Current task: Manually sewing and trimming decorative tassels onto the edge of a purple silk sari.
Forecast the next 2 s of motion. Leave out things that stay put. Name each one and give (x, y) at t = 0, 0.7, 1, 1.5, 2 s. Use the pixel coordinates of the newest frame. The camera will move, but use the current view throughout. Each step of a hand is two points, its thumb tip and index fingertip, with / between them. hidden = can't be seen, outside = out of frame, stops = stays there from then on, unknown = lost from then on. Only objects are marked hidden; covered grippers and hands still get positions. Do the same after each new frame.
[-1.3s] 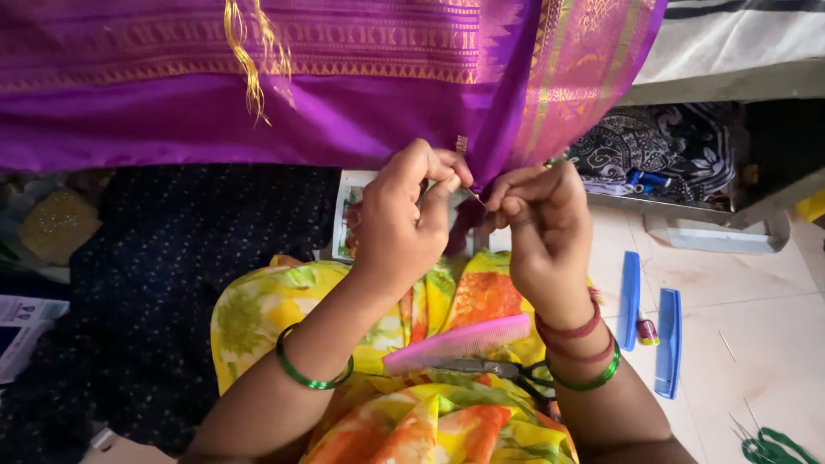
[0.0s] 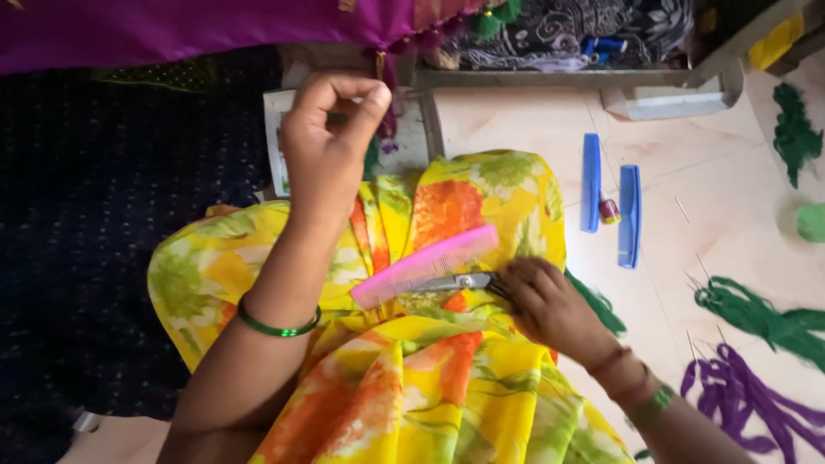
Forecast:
black-handled metal scissors: (472, 281) (524, 202) (499, 181) (554, 152) (546, 124)
purple tassel with gold thread: (385, 93) (387, 73) (377, 82) (373, 92) (393, 73)
left hand: (386, 96)/(377, 96) (368, 80)/(357, 88) (359, 94)/(350, 97) (385, 46)/(391, 50) (391, 80)/(407, 84)
right hand: (513, 307)/(505, 279) (551, 281)/(552, 270) (536, 249)/(540, 240) (584, 231)/(596, 210) (568, 200)/(604, 152)

